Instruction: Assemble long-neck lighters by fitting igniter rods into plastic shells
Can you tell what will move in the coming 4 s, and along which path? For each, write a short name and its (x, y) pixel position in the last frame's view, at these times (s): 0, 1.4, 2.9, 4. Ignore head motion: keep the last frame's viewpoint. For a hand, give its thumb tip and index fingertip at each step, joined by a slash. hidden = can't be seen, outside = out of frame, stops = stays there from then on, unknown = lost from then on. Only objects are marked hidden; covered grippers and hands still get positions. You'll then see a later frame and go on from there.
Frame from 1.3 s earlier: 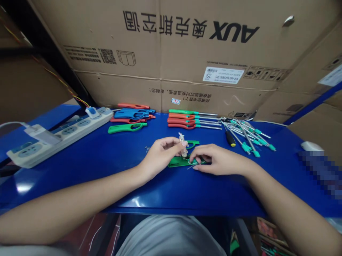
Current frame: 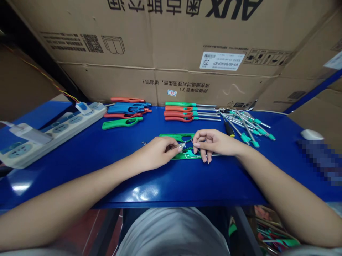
left hand: (183, 148)/(177, 155) (184, 147)/(182, 147) stops

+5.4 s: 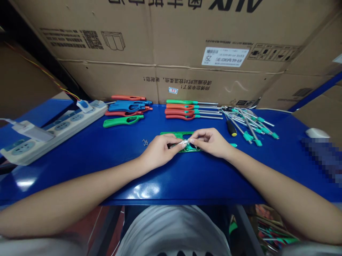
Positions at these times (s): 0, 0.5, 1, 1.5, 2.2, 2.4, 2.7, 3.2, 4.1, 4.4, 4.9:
white lighter fuel and valve unit: (182, 144) (183, 143) (182, 143) (182, 141) (182, 143) (179, 143) (177, 149) stops
left hand: (187, 144)/(188, 148) (188, 144)/(187, 149) (187, 145)/(188, 148) (185, 143)/(187, 143) (186, 145)/(186, 149) (182, 146)/(181, 144) (178, 151)/(175, 150) (177, 153)/(177, 152) stops
right hand: (187, 142)/(190, 144) (188, 139)/(193, 142) (187, 140)/(192, 143) (189, 137)/(187, 139) (187, 140)/(190, 143) (190, 134)/(190, 138) (191, 131)/(190, 135) (190, 149)/(183, 147) (193, 155)/(182, 152) stops

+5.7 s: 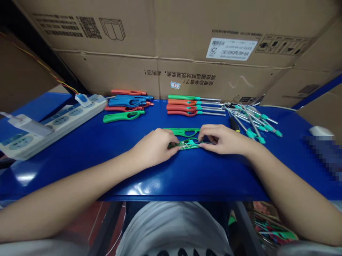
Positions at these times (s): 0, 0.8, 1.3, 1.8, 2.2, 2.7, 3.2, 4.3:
left hand: (179, 148)/(180, 146) (178, 147)/(179, 148) (187, 153)/(189, 146) (186, 154)/(191, 149) (186, 153)/(192, 148) (178, 146)/(180, 144) (172, 148)/(173, 148) (176, 146)/(178, 147)

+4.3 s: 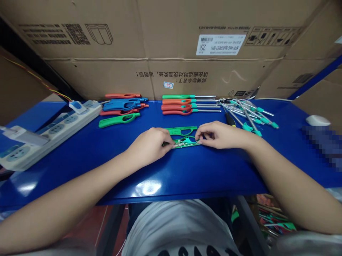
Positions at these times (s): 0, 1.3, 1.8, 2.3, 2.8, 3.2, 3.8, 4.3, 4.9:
green shell cover half: (178, 131) (183, 125) (184, 139) (185, 143) (185, 142) (185, 142) (184, 142) (184, 141) (183, 135)
left hand: (172, 146)/(175, 147) (171, 132)/(176, 119) (174, 146)/(178, 137) (172, 149)/(173, 143) (172, 149)/(171, 144) (173, 149)/(171, 143) (173, 150)/(171, 144) (173, 150)/(170, 144) (170, 143)/(167, 141)
right hand: (201, 142)/(197, 142) (196, 123)/(197, 123) (194, 144)/(188, 135) (195, 151)/(186, 138) (195, 147)/(189, 139) (194, 147)/(189, 138) (194, 147)/(188, 137) (192, 146)/(186, 136) (199, 138)/(191, 133)

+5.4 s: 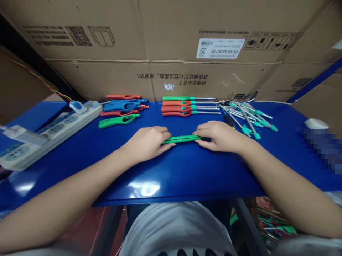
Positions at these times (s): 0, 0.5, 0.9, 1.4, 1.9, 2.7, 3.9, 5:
green shell cover half: (183, 137) (183, 138) (182, 137) (183, 141) (184, 143) (182, 136) (190, 129) (190, 129)
left hand: (173, 144)/(168, 142) (174, 144)/(169, 144) (173, 142)/(169, 142) (181, 147)/(181, 139) (178, 150)/(182, 143) (178, 148)/(181, 135) (176, 146)/(180, 144) (178, 148)/(185, 147)
right hand: (197, 142)/(193, 141) (196, 143)/(195, 142) (195, 142)/(195, 142) (191, 146)/(189, 142) (190, 151)/(191, 147) (193, 137)/(193, 135) (194, 145)/(199, 144) (195, 148)/(197, 149)

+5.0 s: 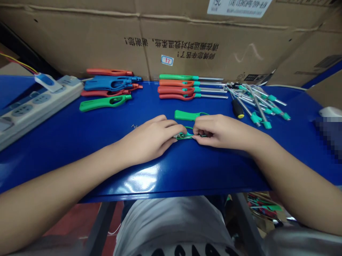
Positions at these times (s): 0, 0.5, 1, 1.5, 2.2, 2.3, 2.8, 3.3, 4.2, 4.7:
left hand: (177, 138)/(185, 136) (176, 138)/(184, 136) (175, 139)/(181, 134) (175, 140)/(179, 131) (176, 140)/(181, 131) (176, 140)/(181, 131) (175, 140)/(179, 139) (176, 139)/(183, 134) (177, 140)/(185, 140) (177, 140)/(186, 138)
right hand: (197, 138)/(199, 139) (194, 136)/(196, 135) (192, 136)/(195, 140) (191, 134)/(195, 138) (190, 135)/(195, 139) (189, 135)/(194, 137) (194, 135)/(193, 141) (197, 135)/(192, 138) (200, 136)/(192, 139) (200, 134)/(191, 136)

